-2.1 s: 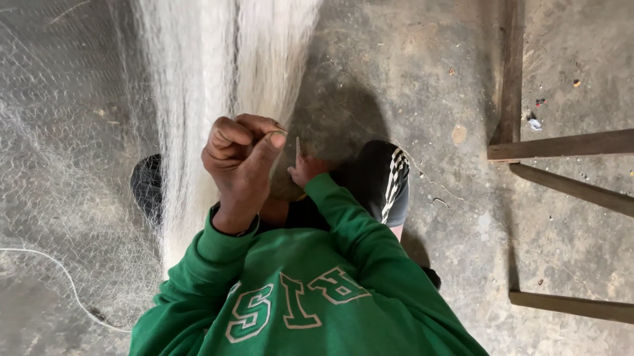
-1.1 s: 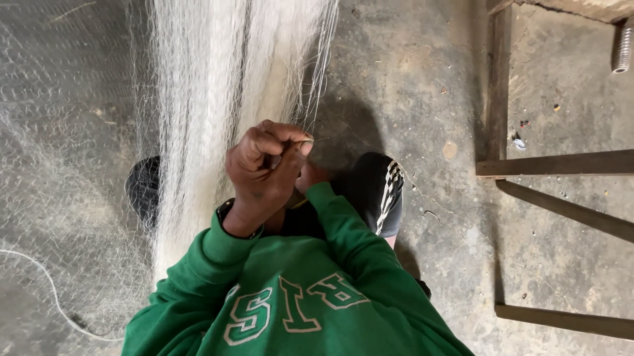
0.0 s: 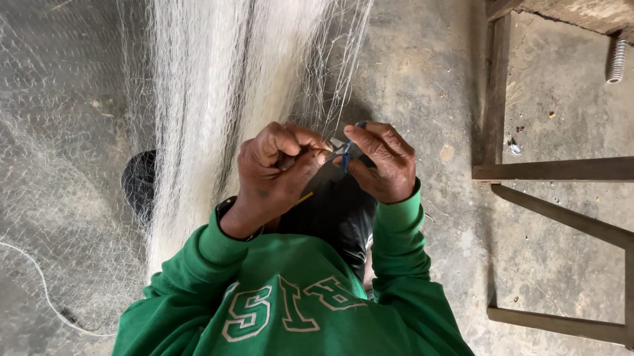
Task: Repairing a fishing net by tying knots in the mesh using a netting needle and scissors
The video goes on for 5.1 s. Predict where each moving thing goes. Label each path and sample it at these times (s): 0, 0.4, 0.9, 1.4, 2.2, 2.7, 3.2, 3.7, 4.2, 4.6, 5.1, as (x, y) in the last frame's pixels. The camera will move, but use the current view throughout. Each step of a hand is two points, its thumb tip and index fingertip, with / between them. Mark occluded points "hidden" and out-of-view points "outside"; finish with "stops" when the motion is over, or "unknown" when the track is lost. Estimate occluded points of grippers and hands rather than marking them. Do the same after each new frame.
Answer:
white fishing net: (228, 94) (227, 96) (227, 98) (228, 94) (224, 97) (228, 94) (229, 93) (231, 94) (236, 93) (238, 91) (242, 90)
blue-handled scissors: (342, 150) (344, 149) (347, 149) (385, 96) (427, 91) (406, 66) (453, 101) (451, 101) (452, 89) (452, 93) (448, 95)
left hand: (320, 153)/(296, 159) (322, 153)/(296, 158) (318, 151)/(291, 158) (315, 146)/(291, 144) (320, 156)/(301, 157) (314, 156)/(290, 162) (288, 122)/(277, 125) (310, 132)/(302, 127) (314, 149)/(302, 139) (303, 141)/(297, 132) (328, 142)/(312, 136)
right hand: (341, 152)/(347, 129) (345, 147)/(346, 129) (344, 149)/(346, 133) (411, 131)/(367, 90) (446, 135)/(403, 87) (434, 100)/(389, 62) (474, 139)/(438, 94) (471, 134)/(438, 94) (474, 127)/(433, 83) (476, 133)/(432, 91) (473, 133)/(427, 93)

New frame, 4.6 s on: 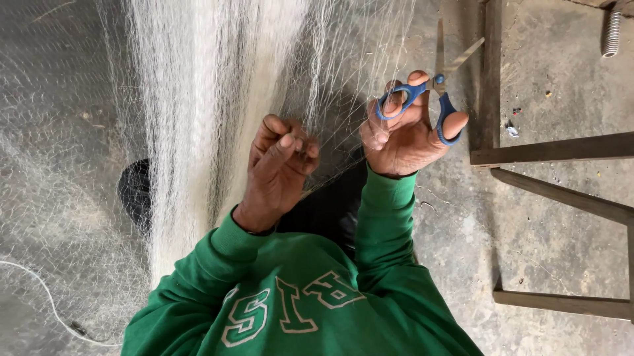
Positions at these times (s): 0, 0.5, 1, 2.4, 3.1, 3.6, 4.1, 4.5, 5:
white fishing net: (218, 94) (221, 93) (225, 89) (226, 93) (221, 88) (227, 83) (221, 82) (224, 78) (220, 82)
blue-handled scissors: (439, 80) (436, 82) (417, 150) (333, 192) hidden hidden hidden hidden (302, 169)
left hand: (289, 140)/(282, 131) (314, 140)/(297, 135) (320, 149)/(299, 140) (314, 153)/(299, 139) (315, 142)/(304, 132) (316, 142)/(307, 133) (324, 141)/(315, 130) (322, 138)/(307, 130) (296, 131)/(279, 129)
right hand: (464, 120)/(417, 80) (462, 121)/(412, 82) (421, 196)/(397, 141) (337, 231)/(316, 203) (311, 155)/(311, 144) (330, 138)/(313, 128) (381, 116)/(357, 115) (404, 108)/(380, 99) (413, 120)/(402, 127)

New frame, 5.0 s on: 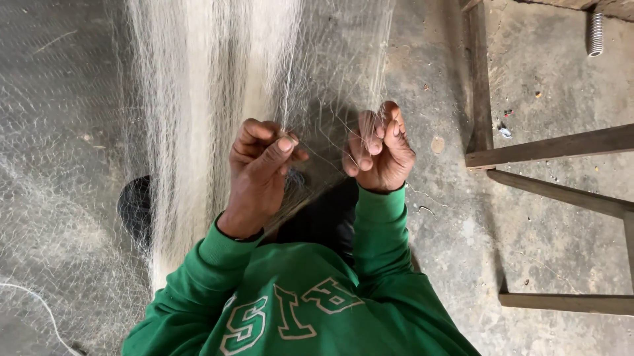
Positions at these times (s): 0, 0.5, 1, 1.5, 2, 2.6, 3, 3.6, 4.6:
white fishing net: (210, 99) (211, 99) (203, 100) (206, 116) (202, 117) (198, 122) (194, 123) (191, 126) (187, 129)
left hand: (284, 142)/(269, 140) (276, 142)/(260, 135) (278, 130)/(254, 127) (319, 128)/(310, 131) (352, 111)/(352, 121) (352, 114)/(354, 124) (354, 119)/(355, 128) (356, 125)/(353, 135) (288, 136)/(273, 138)
right hand: (396, 125)/(386, 133) (380, 134)/(376, 137) (379, 140)/(378, 144) (360, 128)/(363, 128) (268, 199)/(271, 190) (273, 206)/(277, 206) (267, 216)/(272, 219) (274, 210)/(282, 206) (314, 173)/(316, 171)

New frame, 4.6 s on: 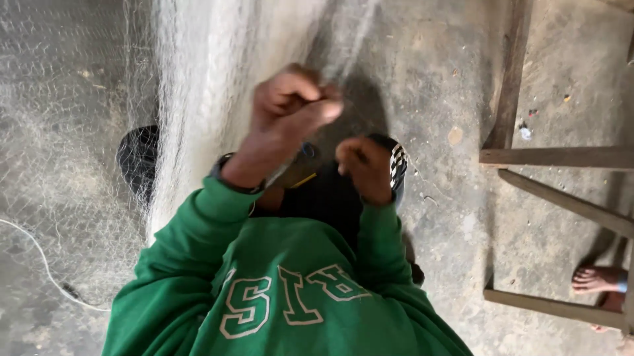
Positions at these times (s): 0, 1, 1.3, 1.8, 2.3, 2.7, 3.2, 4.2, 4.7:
white fishing net: (220, 84) (224, 62) (227, 58) (225, 54) (225, 47) (230, 41) (229, 44) (226, 52) (233, 53)
yellow netting needle: (303, 180) hidden hidden hidden (346, 138) (407, 110) (436, 126) (438, 122) (445, 109)
left hand: (332, 109)/(315, 109) (301, 122)/(293, 117) (321, 135)/(308, 107) (315, 110)/(308, 105) (295, 104)/(289, 98) (308, 110)/(302, 107) (308, 99)/(306, 94) (324, 129)/(298, 114) (319, 138)/(281, 107)
right hand: (337, 151)/(339, 149) (294, 166)/(300, 170) (289, 166)/(297, 170) (301, 170)/(305, 174) (333, 149)/(329, 144) (382, 115)/(369, 116) (419, 119)/(413, 123) (422, 111)/(416, 116) (471, 96)/(435, 99)

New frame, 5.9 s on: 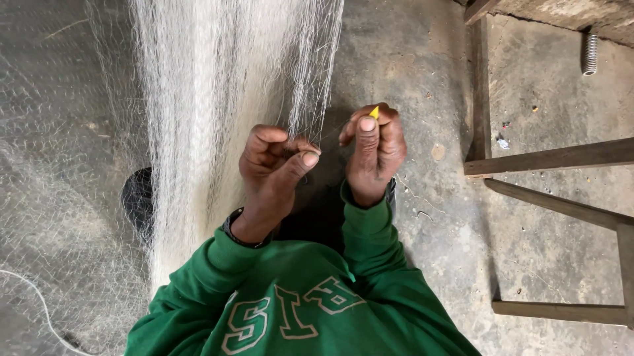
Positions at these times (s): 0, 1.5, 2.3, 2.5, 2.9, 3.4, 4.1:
white fishing net: (218, 99) (214, 105) (212, 106) (211, 106) (207, 107) stops
yellow netting needle: (372, 119) (469, 124) (348, 154) (346, 153) (368, 152) (401, 156) (412, 158)
right hand: (373, 121)/(353, 131) (452, 127)/(452, 126) (322, 153)/(324, 161) (318, 152)/(322, 160) (344, 153)/(344, 160) (380, 158)/(377, 165) (393, 159)/(387, 165)

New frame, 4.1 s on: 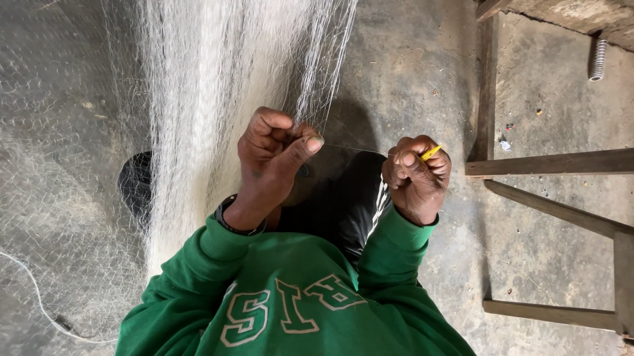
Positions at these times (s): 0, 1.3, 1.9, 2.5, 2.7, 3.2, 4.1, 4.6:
yellow netting needle: (427, 155) (342, 139) (329, 141) (399, 140) (377, 131) (340, 137) (356, 188) (329, 144)
left hand: (317, 143)/(294, 125) (314, 148)/(290, 136) (314, 148)/(289, 137) (306, 132)/(278, 126) (306, 136)/(276, 127) (307, 136)/(279, 130) (306, 135)/(280, 132) (312, 148)/(285, 139)
right hand: (408, 156)/(400, 161) (337, 139)/(343, 136) (322, 144)/(335, 131) (404, 158)/(391, 139) (374, 135)/(369, 127) (339, 140)/(351, 115) (362, 192)/(346, 184) (322, 153)/(334, 133)

